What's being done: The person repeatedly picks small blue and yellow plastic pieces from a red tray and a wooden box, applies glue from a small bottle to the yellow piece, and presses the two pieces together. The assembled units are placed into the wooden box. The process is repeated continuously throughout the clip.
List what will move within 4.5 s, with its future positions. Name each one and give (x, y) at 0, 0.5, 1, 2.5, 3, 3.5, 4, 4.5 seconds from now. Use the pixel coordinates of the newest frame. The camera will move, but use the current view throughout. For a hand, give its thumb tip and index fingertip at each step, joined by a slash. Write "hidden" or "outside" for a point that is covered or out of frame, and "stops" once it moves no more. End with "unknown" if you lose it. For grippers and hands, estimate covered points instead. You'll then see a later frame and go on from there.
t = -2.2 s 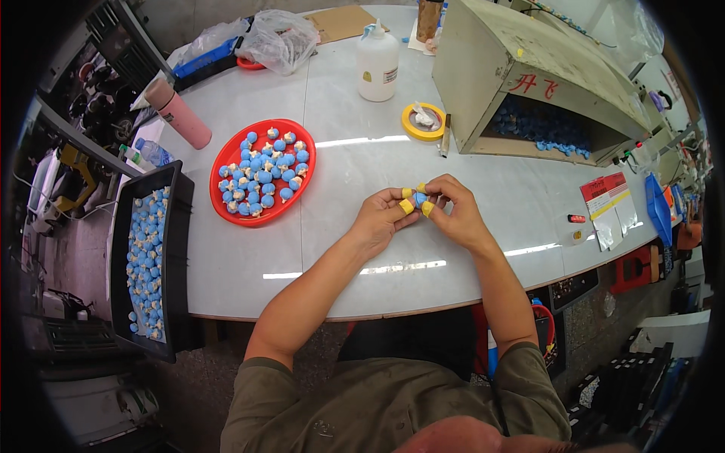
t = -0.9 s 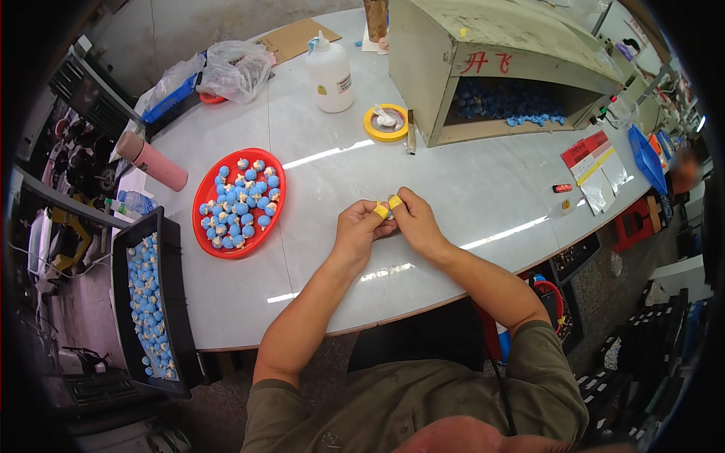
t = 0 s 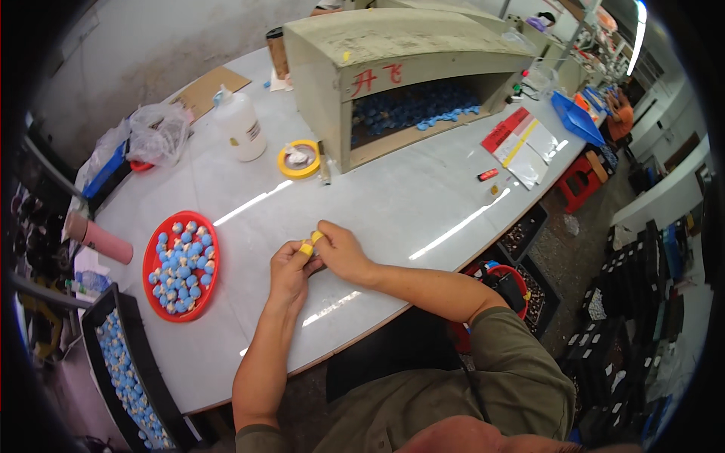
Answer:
blue and cream toy head: (314, 247) (309, 231) (316, 235) (316, 241) (314, 233) (316, 238) (229, 226) hidden
left hand: (308, 241)/(313, 244) (305, 233)/(306, 231) (312, 240)/(314, 236) (311, 244)/(311, 239) (309, 240)/(308, 230) (311, 241)/(310, 235) (228, 235)/(233, 224) (230, 238)/(242, 224)
right hand: (319, 236)/(324, 242) (320, 229)/(319, 231) (322, 235)/(317, 232) (322, 239)/(317, 237) (323, 233)/(315, 228) (324, 237)/(319, 234) (328, 216)/(322, 208) (344, 192)/(341, 186)

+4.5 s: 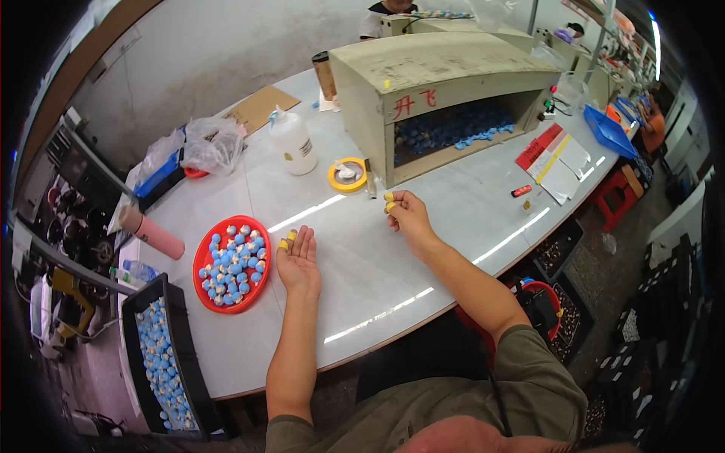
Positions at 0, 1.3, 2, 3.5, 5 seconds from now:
blue and cream toy head: hidden hidden (399, 197) (362, 260) (378, 268)
small translucent glue bottle: (527, 207) (527, 207) (527, 207) (523, 202) (400, 270)
left hand: (281, 242)/(293, 231) (310, 245)/(318, 238) (317, 243)/(324, 236) (367, 259)/(365, 252) (376, 269)/(378, 263)
right hand: (388, 206)/(385, 200) (384, 133)/(384, 120) (419, 168)/(418, 161) (514, 201)/(525, 198) (394, 274)/(395, 263)

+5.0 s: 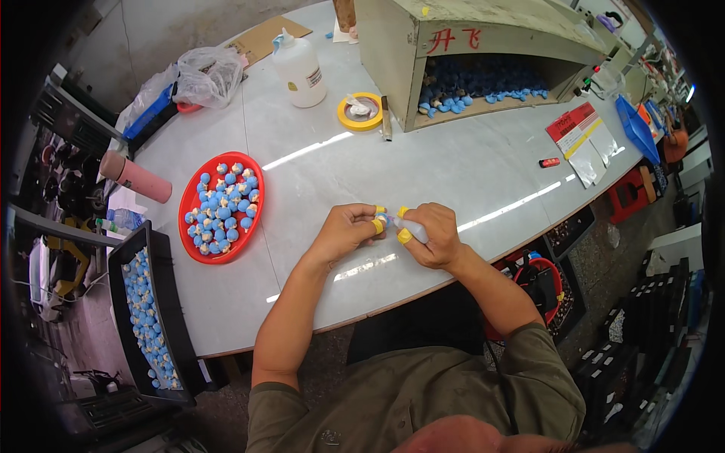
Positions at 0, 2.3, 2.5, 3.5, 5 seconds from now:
blue and cream toy head: (383, 220) (374, 211) (369, 211) (372, 201) (379, 190)
small translucent glue bottle: (412, 229) (550, 185) (560, 188) (553, 189) (553, 189)
small blue plastic cap piece: hidden hidden hidden (457, 118) (377, 187)
left hand: (383, 222)/(385, 215) (378, 214)/(378, 206) (374, 215)/(374, 206) (373, 206)/(369, 197) (365, 196)/(370, 189)
right hand: (403, 232)/(406, 219) (539, 184)/(546, 180) (551, 184)/(560, 185) (456, 126)/(451, 115) (381, 193)/(378, 178)

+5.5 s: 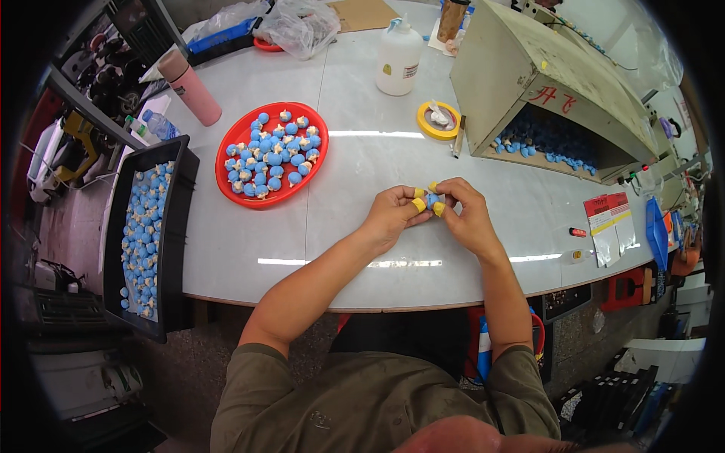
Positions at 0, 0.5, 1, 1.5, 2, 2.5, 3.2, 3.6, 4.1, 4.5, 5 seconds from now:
blue and cream toy head: (429, 200) (431, 203) (422, 203) (424, 206) (423, 206) (421, 205) (425, 194) (423, 202) (421, 197) (420, 199) (347, 147)
left hand: (423, 200)/(426, 196) (426, 202)/(428, 198) (422, 192)/(427, 199) (421, 199)/(423, 200) (422, 198)/(424, 202) (422, 196)/(422, 201) (421, 195)/(421, 190) (418, 203)/(420, 199) (415, 195)/(415, 195) (415, 190)/(416, 198) (339, 147)/(351, 144)
right hand: (445, 205)/(436, 189) (445, 208)/(434, 186) (429, 196)/(433, 200) (429, 194)/(429, 205) (431, 195)/(431, 208) (432, 196)/(429, 204) (434, 195)/(429, 190) (431, 206)/(426, 201) (430, 201)/(423, 195) (430, 200)/(421, 196) (441, 189)/(436, 181)

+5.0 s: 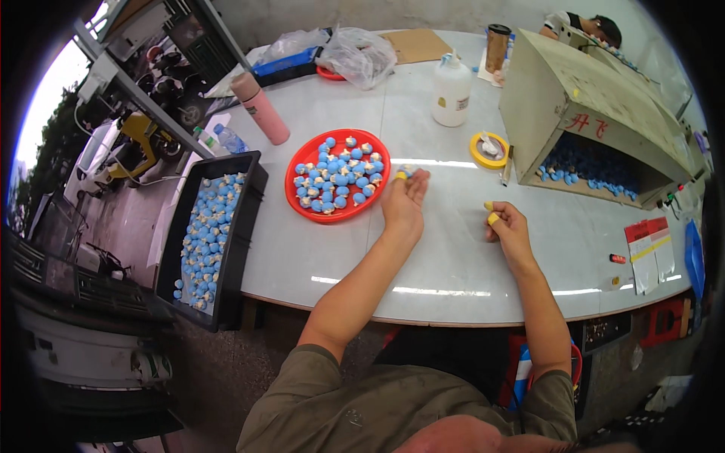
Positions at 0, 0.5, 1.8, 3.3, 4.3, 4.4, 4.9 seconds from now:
small translucent glue bottle: (614, 282) (614, 282) (614, 282) (508, 260) (501, 262) stops
blue and cream toy head: hidden hidden (473, 227) (476, 251) stops
left hand: (400, 173)/(410, 170) (405, 176)/(418, 171) (478, 230)/(477, 223) (476, 253)/(480, 248) (477, 248)/(481, 242) stops
right hand: (490, 215)/(486, 208) (490, 213)/(486, 206) (498, 236)/(497, 221) (498, 259)/(505, 249) (490, 261)/(498, 254) stops

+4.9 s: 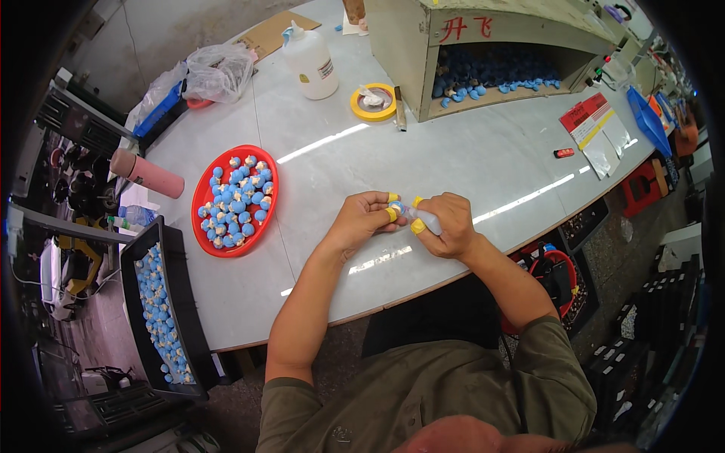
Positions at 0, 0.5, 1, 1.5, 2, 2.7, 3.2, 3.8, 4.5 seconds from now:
small translucent glue bottle: (426, 220) (426, 220) (448, 201) (549, 175) (565, 179) stops
blue and cream toy head: (397, 210) (397, 210) (395, 207) (394, 201) (389, 198) (390, 196) (376, 182) (385, 183) (389, 185)
left hand: (398, 209)/(401, 201) (400, 211)/(403, 203) (395, 207)/(398, 199) (392, 205)/(393, 194) (388, 202)/(388, 191) (390, 199)/(387, 190) (377, 183)/(376, 178) (381, 187)/(385, 177) (384, 187)/(386, 181)
right hand: (416, 222)/(421, 211) (416, 222)/(420, 210) (437, 203)/(442, 191) (540, 173)/(546, 167) (561, 171)/(574, 167) (456, 109)/(453, 97) (389, 183)/(390, 171) (398, 185)/(396, 171) (403, 189)/(396, 175)

